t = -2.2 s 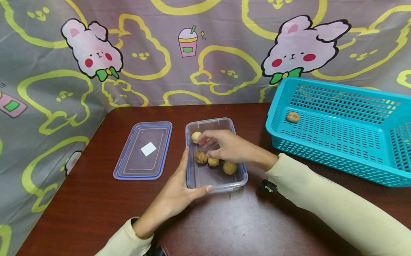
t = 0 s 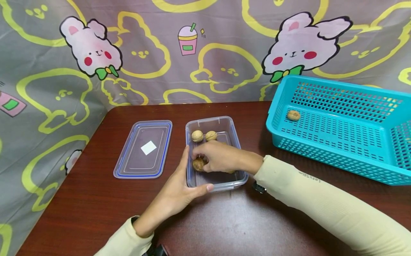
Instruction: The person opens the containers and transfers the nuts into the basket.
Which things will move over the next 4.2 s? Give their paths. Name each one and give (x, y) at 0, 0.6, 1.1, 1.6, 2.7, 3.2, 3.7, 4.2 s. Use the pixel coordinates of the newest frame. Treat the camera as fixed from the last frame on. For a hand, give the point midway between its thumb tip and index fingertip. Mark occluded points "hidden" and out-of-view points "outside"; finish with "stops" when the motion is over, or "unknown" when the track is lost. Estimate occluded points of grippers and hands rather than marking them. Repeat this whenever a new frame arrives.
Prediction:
mottled brown walnut: (199, 164) (204, 150) (226, 120) (272, 79) (307, 108) (309, 113) (307, 116) (306, 115)
right hand: (199, 166) (203, 150) (224, 122) (271, 78) (305, 105) (309, 111) (311, 111) (302, 99)

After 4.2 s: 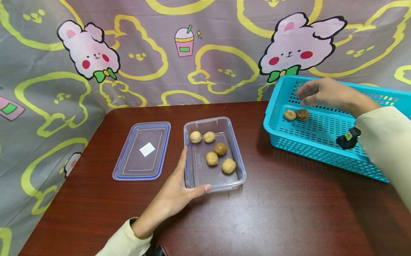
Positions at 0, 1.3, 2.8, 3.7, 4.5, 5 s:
light tan walnut: (212, 159) (212, 159) (208, 159) (197, 164) (195, 161) (195, 161)
right hand: (299, 98) (239, 123) (204, 153) (199, 163) (193, 164) (193, 163)

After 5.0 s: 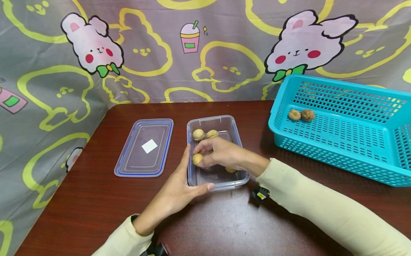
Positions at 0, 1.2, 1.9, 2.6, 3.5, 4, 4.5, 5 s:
light tan walnut: (198, 159) (240, 115) (305, 87) (304, 113) (300, 124) (297, 129) stops
right hand: (196, 162) (236, 114) (305, 86) (302, 111) (296, 124) (296, 122) (298, 118) (295, 105)

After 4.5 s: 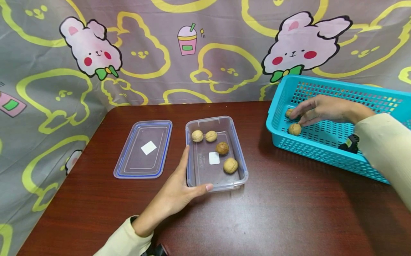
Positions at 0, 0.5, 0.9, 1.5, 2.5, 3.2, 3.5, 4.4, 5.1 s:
dark brown walnut: (222, 148) (222, 148) (222, 148) (222, 148) (222, 148) (219, 148) (212, 152) (201, 157) (199, 158)
right hand: (296, 118) (292, 105) (281, 101) (261, 108) (221, 133) (213, 141) (210, 146) (201, 156) (200, 157)

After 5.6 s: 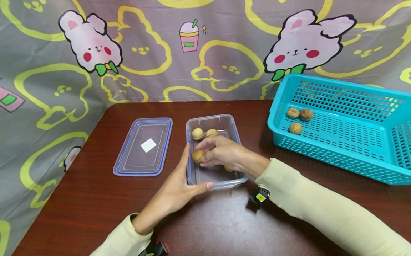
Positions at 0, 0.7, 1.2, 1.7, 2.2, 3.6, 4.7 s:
dark brown walnut: (198, 156) (201, 152) (221, 133) (267, 106) (320, 87) (315, 128) (315, 129)
right hand: (198, 156) (198, 151) (220, 131) (266, 102) (321, 83) (315, 125) (321, 106)

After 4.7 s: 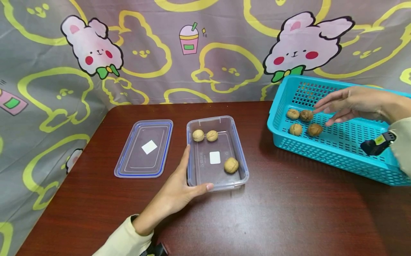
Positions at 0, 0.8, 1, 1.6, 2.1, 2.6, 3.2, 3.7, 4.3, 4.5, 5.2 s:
light tan walnut: (231, 166) (231, 166) (231, 166) (231, 166) (231, 166) (231, 166) (228, 165) (217, 166) (207, 164) (204, 163) (200, 163)
right hand: (320, 107) (298, 103) (280, 113) (235, 136) (214, 149) (207, 152) (208, 153) (206, 154) (205, 158) (204, 159) (200, 163)

